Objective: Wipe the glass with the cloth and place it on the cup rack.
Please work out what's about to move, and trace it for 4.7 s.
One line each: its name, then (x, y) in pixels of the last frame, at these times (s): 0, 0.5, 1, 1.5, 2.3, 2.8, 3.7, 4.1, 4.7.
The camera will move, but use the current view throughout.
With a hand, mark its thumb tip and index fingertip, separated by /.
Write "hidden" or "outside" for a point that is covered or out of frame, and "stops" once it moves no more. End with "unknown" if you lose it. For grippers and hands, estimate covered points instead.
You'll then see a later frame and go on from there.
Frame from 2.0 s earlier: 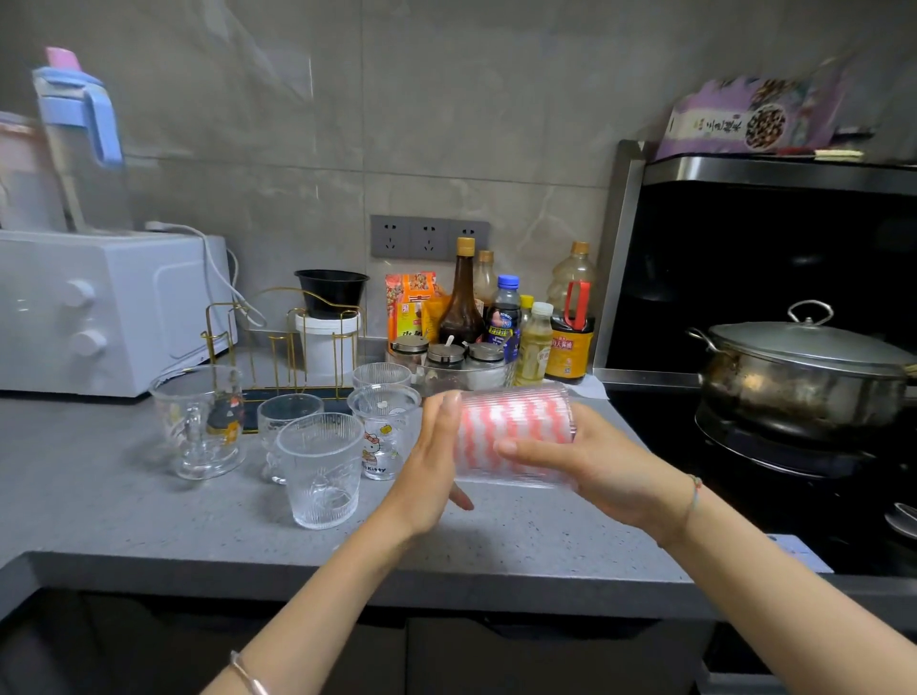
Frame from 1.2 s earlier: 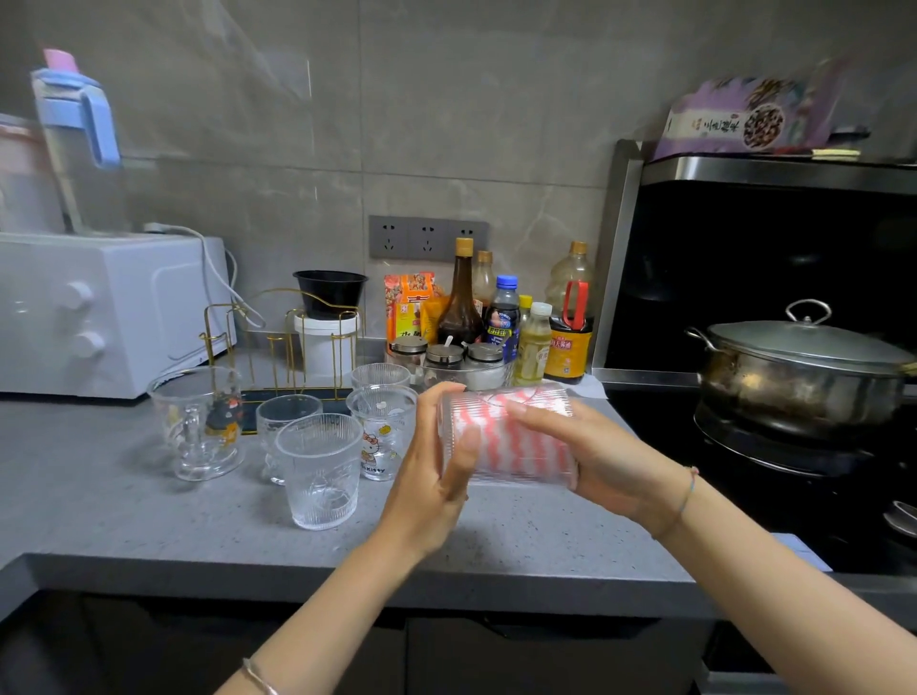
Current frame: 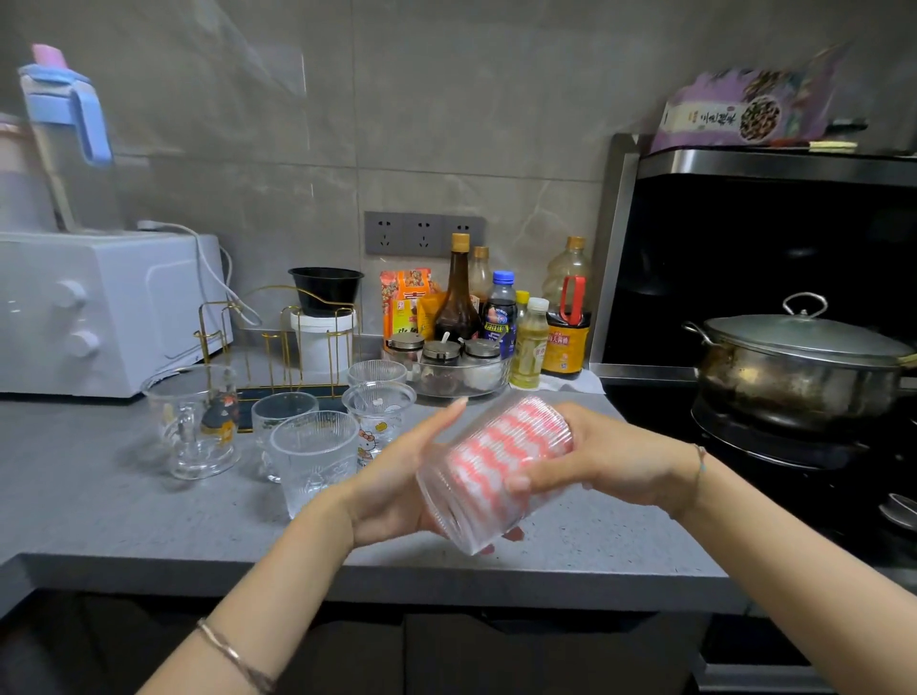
ribbed clear glass: (494, 473) (462, 443) (449, 418) (454, 406) (485, 428) (489, 443) (500, 434) (493, 416) (490, 408)
pink and white striped cloth: (504, 456) (569, 382) (463, 403) (486, 406) (510, 400) (574, 376) (534, 388) (549, 404) (547, 388)
left hand: (469, 401)/(514, 450) (444, 399)/(486, 422) (425, 367)/(501, 391) (437, 355)/(522, 396) (466, 378)/(532, 406) (499, 413)/(515, 431) (551, 469)/(496, 388) (484, 407)/(536, 416) (483, 405)/(538, 405)
right hand: (508, 484)/(482, 452) (567, 341)/(545, 349) (463, 449)/(432, 400) (475, 455)/(461, 390) (502, 433)/(474, 381) (599, 327)/(547, 345) (503, 350)/(531, 405) (537, 333)/(523, 375) (547, 319)/(528, 378)

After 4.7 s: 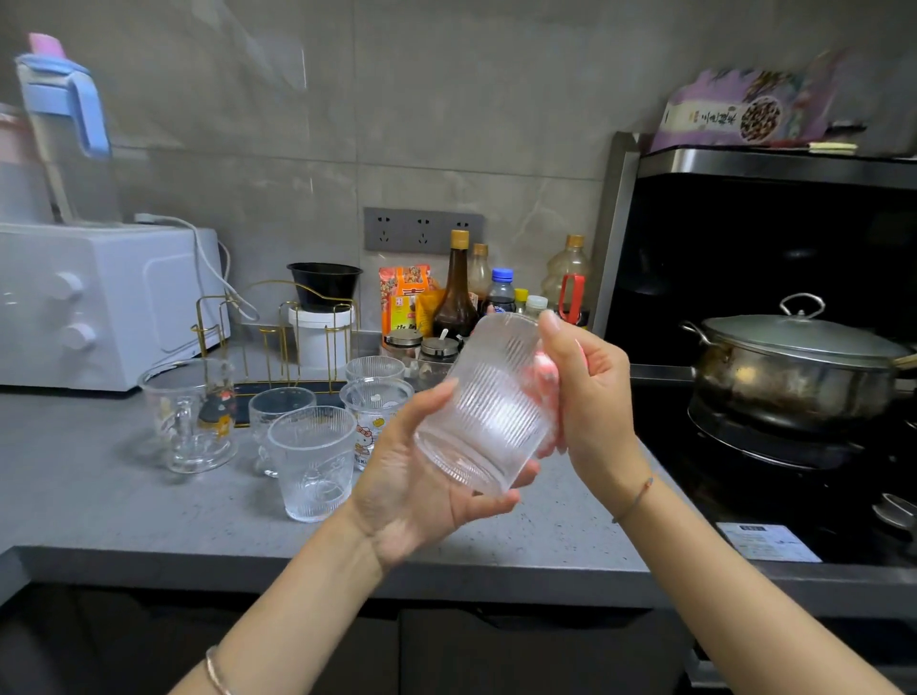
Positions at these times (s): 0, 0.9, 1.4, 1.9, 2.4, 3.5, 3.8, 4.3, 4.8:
ribbed clear glass: (487, 404) (494, 403) (498, 409) (509, 408) (499, 400) (512, 406) (500, 410) (459, 420) (440, 387)
pink and white striped cloth: (545, 384) (547, 384) (532, 360) (550, 363) (553, 378) (549, 359) (546, 377) (533, 456) (506, 470)
left hand: (480, 400)/(535, 401) (477, 382)/(537, 400) (525, 423)/(517, 393) (533, 390)/(530, 389) (476, 357)/(545, 393) (546, 409)/(521, 378) (491, 383)/(531, 407) (426, 391)/(483, 425) (437, 375)/(454, 380)
right hand: (545, 316)/(526, 375) (537, 311)/(512, 351) (514, 320)/(534, 378) (528, 313)/(543, 379) (543, 305)/(532, 362) (529, 312)/(539, 372) (526, 308)/(526, 371) (535, 428)/(518, 433) (480, 394)/(483, 374)

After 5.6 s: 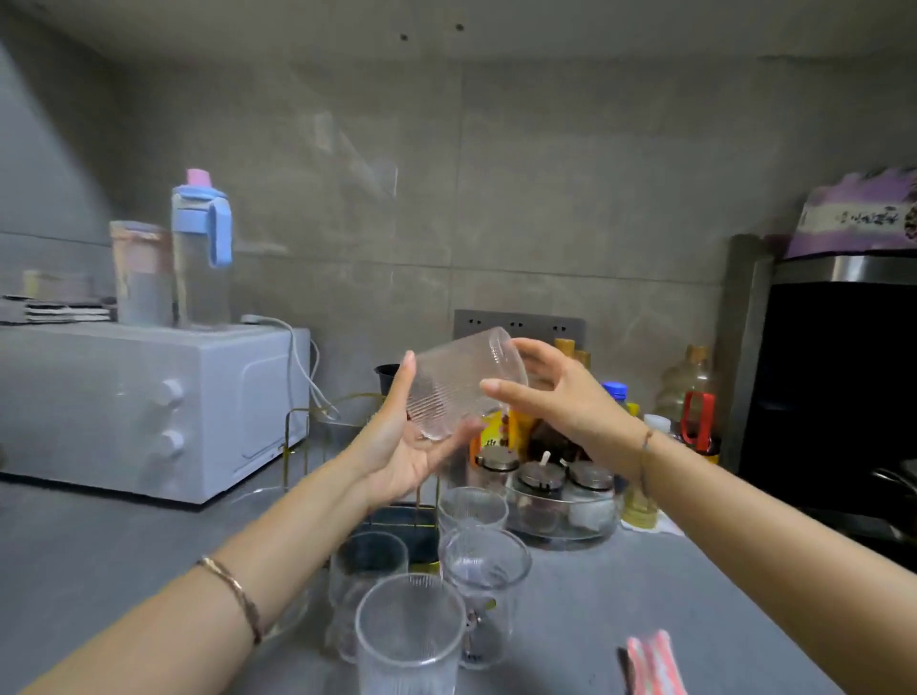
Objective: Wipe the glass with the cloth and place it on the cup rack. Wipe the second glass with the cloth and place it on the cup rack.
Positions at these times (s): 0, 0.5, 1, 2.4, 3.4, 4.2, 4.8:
ribbed clear glass: (463, 383) (392, 337) (325, 387) (310, 445) stops
ribbed clear glass: (410, 642) hidden hidden hidden (411, 659) (463, 644) (563, 626)
left hand: (417, 355)/(462, 394) (307, 381)/(323, 399) (282, 395)/(301, 394) (264, 415)/(284, 447) (396, 634)/(352, 567) outside/(437, 615) (629, 681)/(547, 591)
right hand: (482, 387)/(493, 346) (388, 313)/(415, 306) (317, 365)/(356, 365) (307, 409)/(327, 406) (430, 562)/(424, 534) (604, 627)/(609, 605) (657, 661)/(664, 688)

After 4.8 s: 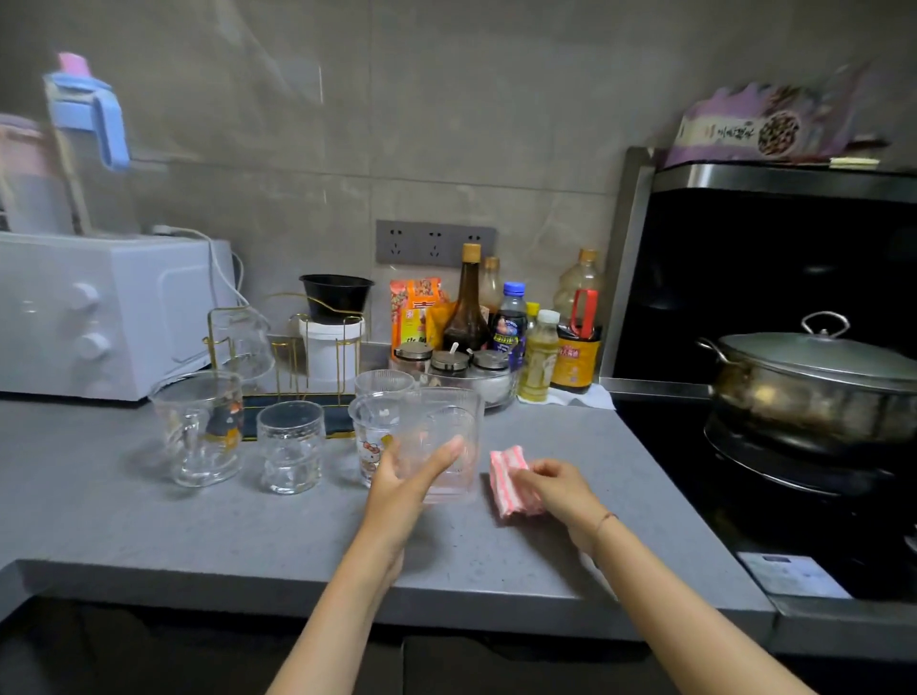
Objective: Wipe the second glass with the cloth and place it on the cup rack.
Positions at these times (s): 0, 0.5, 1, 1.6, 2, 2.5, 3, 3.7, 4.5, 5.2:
ribbed clear glass: (438, 444) (464, 452) (460, 463) (474, 443) (452, 422) (477, 439) (473, 408) (455, 409) (450, 435) (447, 409)
pink and white striped cloth: (513, 481) (555, 446) (552, 481) (509, 393) (473, 395) (501, 380) (471, 423) (455, 408) (464, 391) (446, 420)
left hand: (459, 449)/(428, 423) (483, 452)/(447, 431) (479, 447)/(465, 445) (463, 422)/(489, 411) (442, 402)/(470, 397) (482, 403)/(469, 384) (444, 389)/(509, 401) (423, 377)/(493, 385) (436, 389)/(481, 387) (412, 384)/(484, 397)
right hand: (515, 472)/(517, 486) (523, 442)/(529, 436) (578, 440)/(538, 446) (500, 406)/(481, 356) (473, 427)/(464, 367) (491, 406)/(482, 339) (458, 449)/(438, 389) (450, 429)/(429, 369) (464, 402)/(439, 346) (437, 465)/(415, 402)

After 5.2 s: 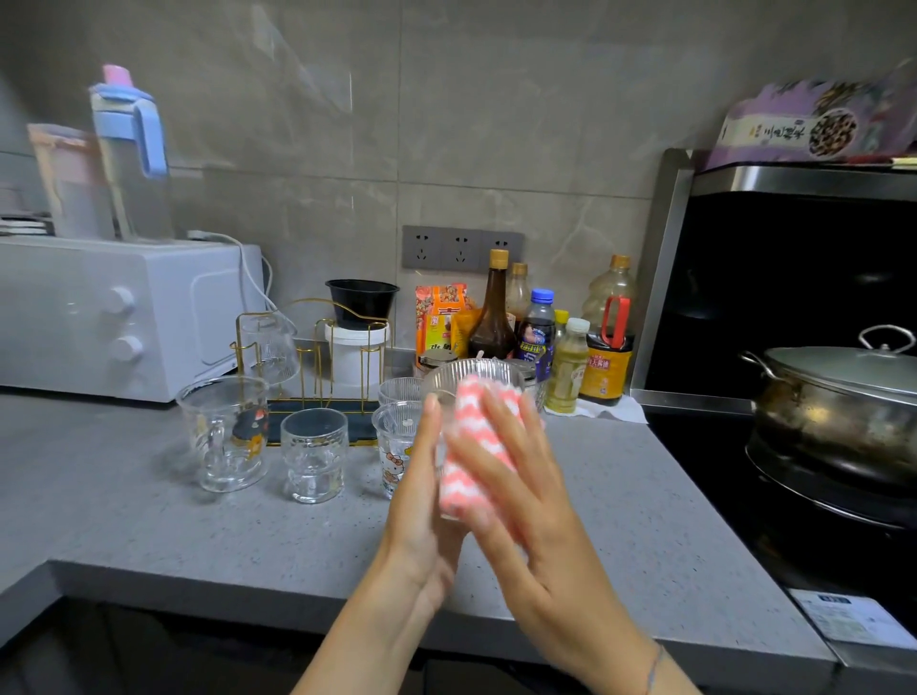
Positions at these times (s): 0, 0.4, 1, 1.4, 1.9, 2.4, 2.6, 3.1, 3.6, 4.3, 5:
ribbed clear glass: (476, 427) (486, 452) (469, 419) (481, 452) (487, 451) (493, 444) (498, 460) (486, 435) (487, 462) stops
pink and white striped cloth: (477, 446) (508, 406) (464, 486) (504, 396) (501, 408) (487, 484) (510, 421) (479, 486) (501, 417) (511, 406) (513, 416)
left hand: (439, 399)/(515, 415) (466, 413)/(524, 409) (433, 390)/(520, 422) (458, 407)/(517, 410) (474, 413)/(514, 416) (465, 409)/(529, 451) (489, 424)/(531, 430) (466, 407)/(528, 440) (475, 430)/(523, 435) (474, 420)/(530, 443) (482, 422)/(528, 430)
right hand: (465, 491)/(443, 420) (501, 446)/(484, 371) (445, 541)/(437, 443) (487, 436)/(487, 356) (489, 432)/(480, 384) (476, 521)/(461, 455) (507, 448)/(496, 393) (471, 527)/(460, 453) (487, 449)/(485, 384) (508, 426)/(506, 363) (515, 442)/(503, 379)

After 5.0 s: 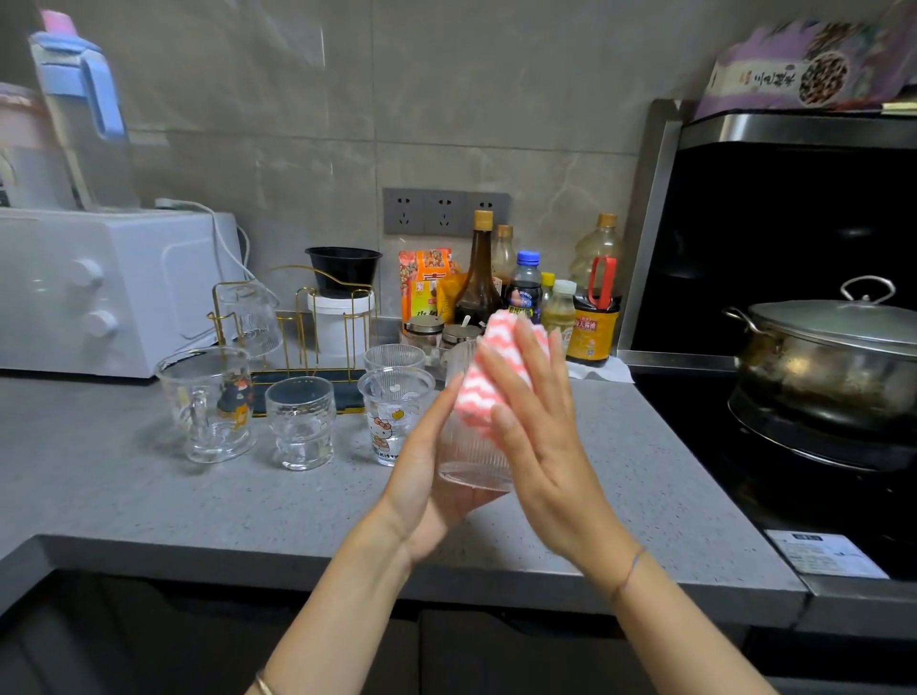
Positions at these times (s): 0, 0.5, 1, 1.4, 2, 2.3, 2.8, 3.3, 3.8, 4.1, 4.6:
ribbed clear glass: (476, 418) (475, 394) (475, 415) (478, 393) (482, 431) (482, 465) (465, 445) (492, 477) (496, 483) (513, 479) (491, 467)
pink and white striped cloth: (497, 371) (469, 450) (494, 382) (466, 444) (505, 356) (518, 406) (501, 403) (526, 457) (506, 484) (525, 465) (516, 464)
left hand: (467, 379)/(514, 387) (449, 373)/(511, 402) (454, 379)/(517, 391) (439, 371)/(515, 403) (463, 401)/(515, 425) (480, 431)/(513, 453) (452, 398)/(498, 441) (495, 437)/(523, 466) (427, 433)/(448, 419) (453, 431)/(468, 453) (440, 421)/(454, 436)
right hand: (499, 396)/(486, 334) (461, 486)/(447, 414) (490, 411)/(482, 348) (457, 483)/(449, 407) (516, 351)/(484, 327) (495, 354)/(478, 397) (517, 420)/(499, 405) (527, 509)/(498, 471) (487, 534)/(457, 468) (501, 500)/(470, 449) (511, 474)/(497, 449)

